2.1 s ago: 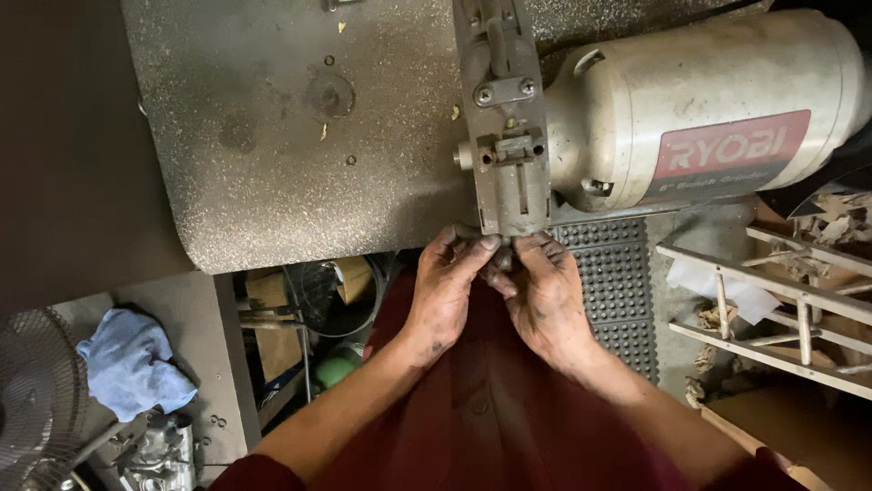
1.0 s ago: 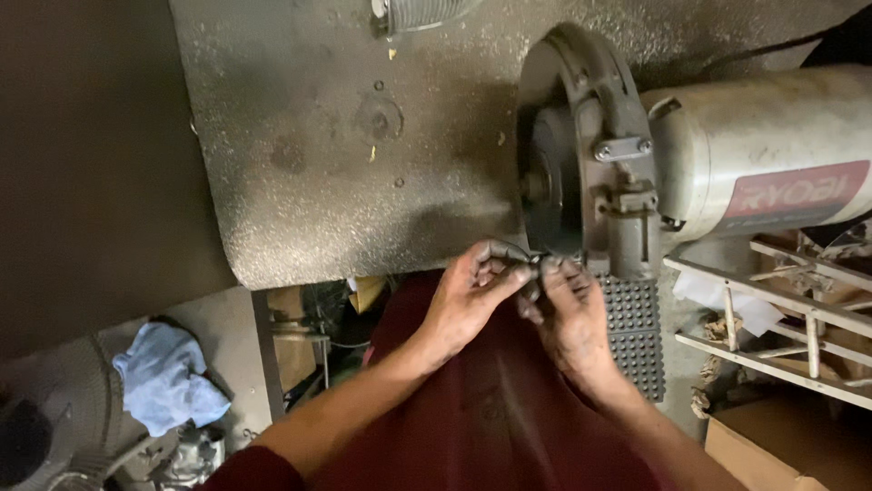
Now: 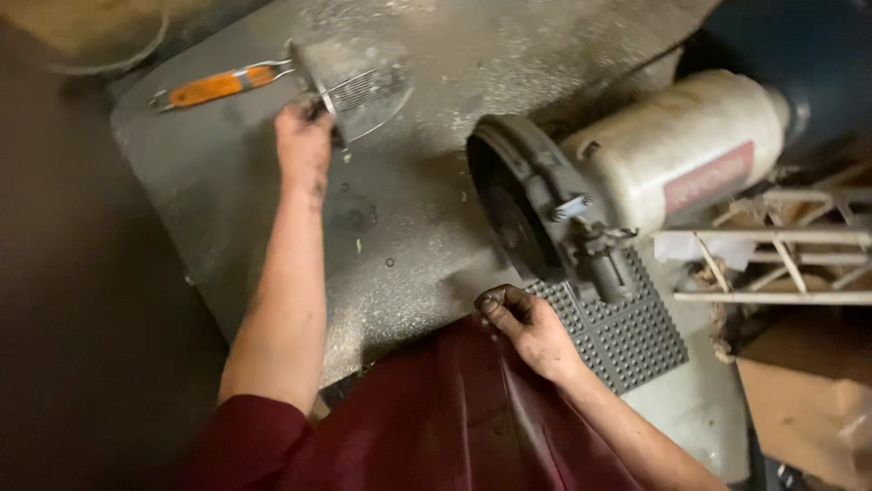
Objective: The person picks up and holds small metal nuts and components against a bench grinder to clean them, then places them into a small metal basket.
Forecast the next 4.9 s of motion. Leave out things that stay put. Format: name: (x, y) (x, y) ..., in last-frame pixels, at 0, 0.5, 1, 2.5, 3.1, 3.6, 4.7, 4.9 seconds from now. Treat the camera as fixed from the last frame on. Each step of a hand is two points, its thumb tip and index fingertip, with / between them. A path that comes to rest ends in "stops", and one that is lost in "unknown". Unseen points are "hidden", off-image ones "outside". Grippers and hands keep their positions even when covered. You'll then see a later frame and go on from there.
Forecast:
small metal nut: (484, 301) (495, 300) (452, 312) (425, 297) (379, 254) (352, 265) (371, 285) (384, 293)
left hand: (342, 107)/(342, 96) (326, 133)/(325, 126) (317, 247)/(316, 244) (292, 164)/(279, 152) (313, 211)/(308, 209) (342, 267)/(344, 260) (297, 210)/(289, 202) (280, 155)/(263, 132)
right hand: (482, 302)/(477, 311) (494, 303)/(487, 308) (451, 316)/(447, 321) (427, 299)/(431, 311) (378, 260)/(384, 261) (350, 271)/(361, 270) (372, 291)/(378, 288) (389, 296)/(392, 296)

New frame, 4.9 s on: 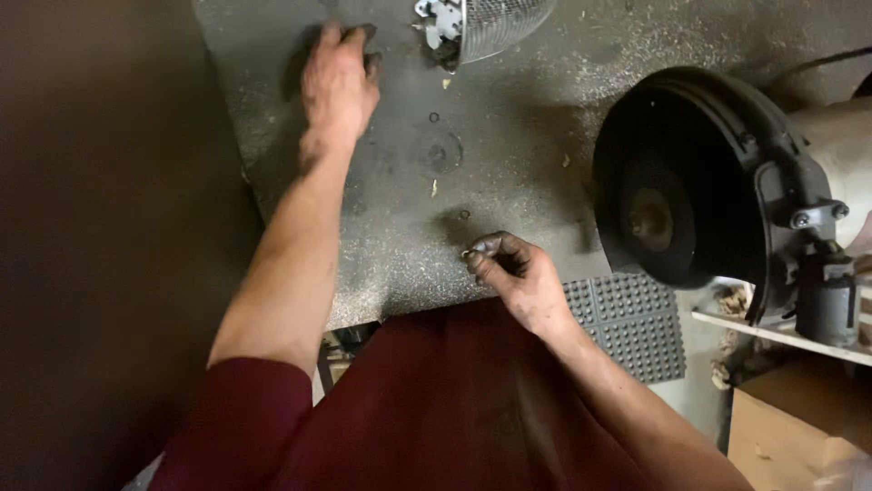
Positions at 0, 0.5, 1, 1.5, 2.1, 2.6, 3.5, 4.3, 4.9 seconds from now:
small metal nut: (466, 254) (470, 236) (486, 228) (544, 281) (668, 296) (687, 289) (670, 333) (688, 286) (679, 308)
left hand: (376, 66)/(364, 34) (373, 73)/(367, 49) (472, 232)/(475, 223) (533, 280)/(531, 271) (625, 319)/(622, 308) (627, 328)/(621, 317) (672, 349)/(676, 332) (664, 356)/(663, 342) (646, 337)/(653, 318)
right hand: (472, 258)/(473, 258) (476, 240)/(477, 243) (490, 231)/(493, 234) (546, 291)/(549, 284) (668, 297)/(665, 300) (684, 295)/(686, 302) (667, 334)/(656, 327) (699, 290)/(689, 290) (679, 307)/(671, 312)

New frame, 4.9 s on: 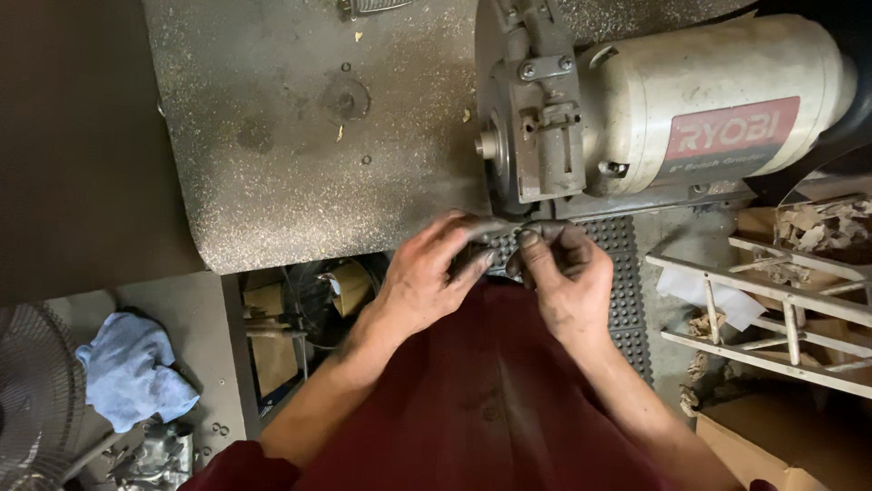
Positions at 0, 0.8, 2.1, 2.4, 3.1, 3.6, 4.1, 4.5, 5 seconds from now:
small metal nut: (522, 232) (515, 234) (515, 248) (513, 247) (534, 211) (517, 236) (519, 253) (523, 250) (546, 212)
left hand: (487, 258)/(490, 236) (500, 247)/(499, 230) (505, 252)/(512, 241) (504, 254)/(503, 242) (493, 256)/(491, 245) (490, 250)/(492, 235) (505, 254)/(511, 246) (516, 261)/(511, 253) (511, 246)/(512, 240)
right hand: (524, 233)/(522, 242) (528, 236)/(524, 239) (526, 255)/(522, 259) (526, 255)/(522, 260) (537, 219)/(543, 223) (525, 246)/(530, 257) (526, 261)/(525, 260) (528, 260)/(530, 255) (550, 211)/(550, 225)

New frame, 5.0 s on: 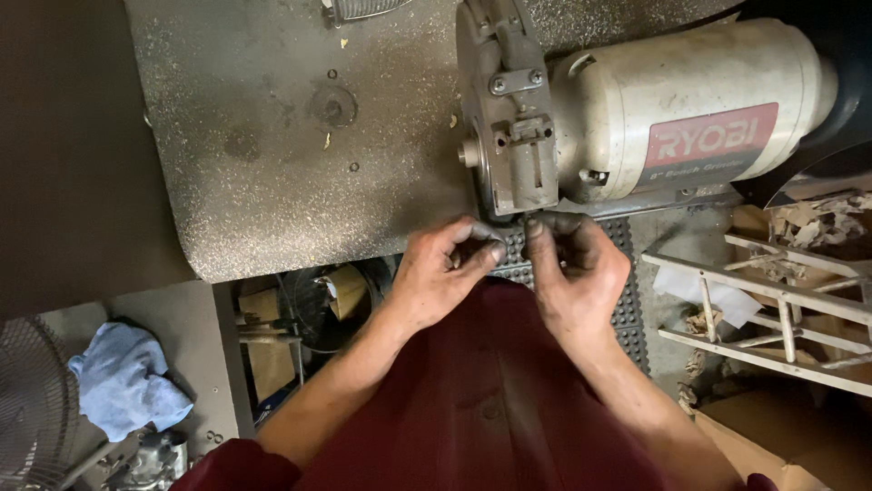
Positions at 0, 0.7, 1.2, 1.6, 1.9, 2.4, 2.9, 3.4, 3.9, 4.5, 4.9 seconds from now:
small metal nut: (531, 220) (513, 229) (507, 264) (526, 252) (523, 220) (506, 244) (500, 261) (523, 219) (502, 245) (492, 261) (488, 265)
left hand: (498, 254)/(499, 247) (489, 252)/(497, 229) (503, 268)/(506, 254) (502, 270)/(500, 258) (498, 274)/(497, 265) (482, 262)/(485, 244) (494, 267)/(493, 256) (491, 275)/(488, 265) (489, 265)/(488, 250) (488, 267)/(488, 256) (480, 272)/(473, 259)
right hand: (535, 220)/(536, 233) (518, 230)/(514, 243) (518, 271)/(513, 267) (526, 258)/(529, 262) (531, 232)/(537, 240) (513, 250)/(512, 256) (511, 269)/(508, 265) (526, 228)/(530, 233) (512, 250)/(514, 255) (508, 265)/(501, 268) (499, 269)/(496, 268)

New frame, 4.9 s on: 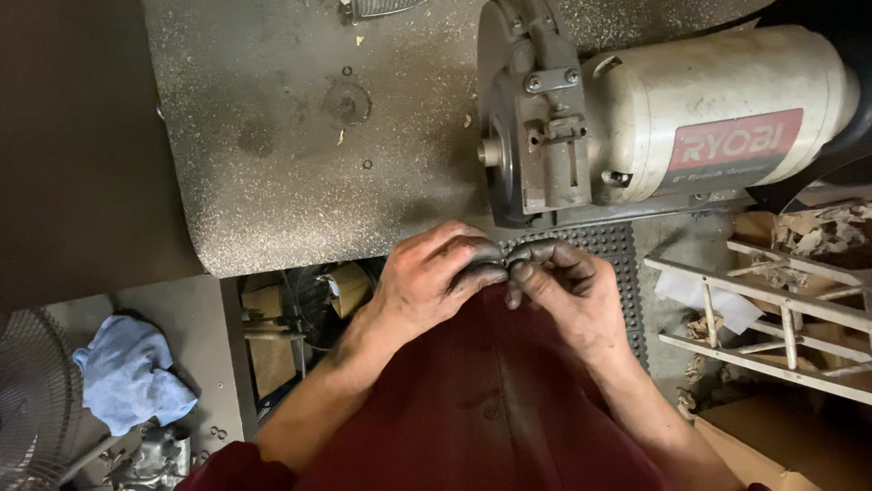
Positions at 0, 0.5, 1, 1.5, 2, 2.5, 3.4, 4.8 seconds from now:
wire mesh basket with orange handle: (380, 8) (380, 8) (380, 8) (380, 8) (380, 8) (380, 8) outside (149, 145)
small metal nut: (508, 265) (556, 223) (513, 248) (498, 262) (389, 237) outside outside hidden
left hand: (500, 271)/(494, 258) (497, 272)/(492, 260) (494, 271)/(494, 257) (489, 270)/(491, 253) (392, 233)/(388, 223) outside outside (0, 66)/outside
right hand: (517, 269)/(513, 268) (547, 232)/(547, 233) (517, 244)/(522, 253) (508, 262)/(506, 270) (413, 251)/(415, 249) (392, 222)/(395, 223) (397, 201)/(396, 202) (320, 26)/(330, 22)

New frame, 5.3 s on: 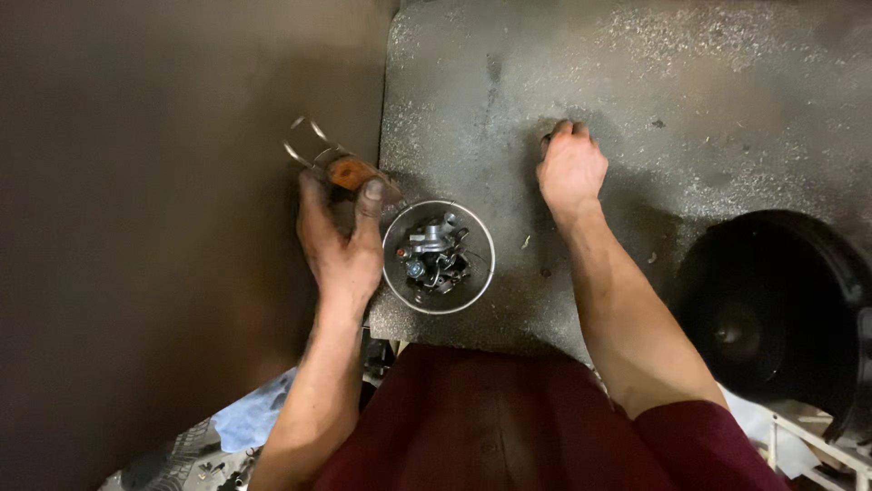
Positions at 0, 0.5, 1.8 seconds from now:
left hand: (374, 185)/(343, 174) (372, 191)/(350, 180) (397, 168)/(382, 156)
right hand: (544, 148)/(563, 139) (561, 154)/(563, 146) (488, 233)/(498, 222)

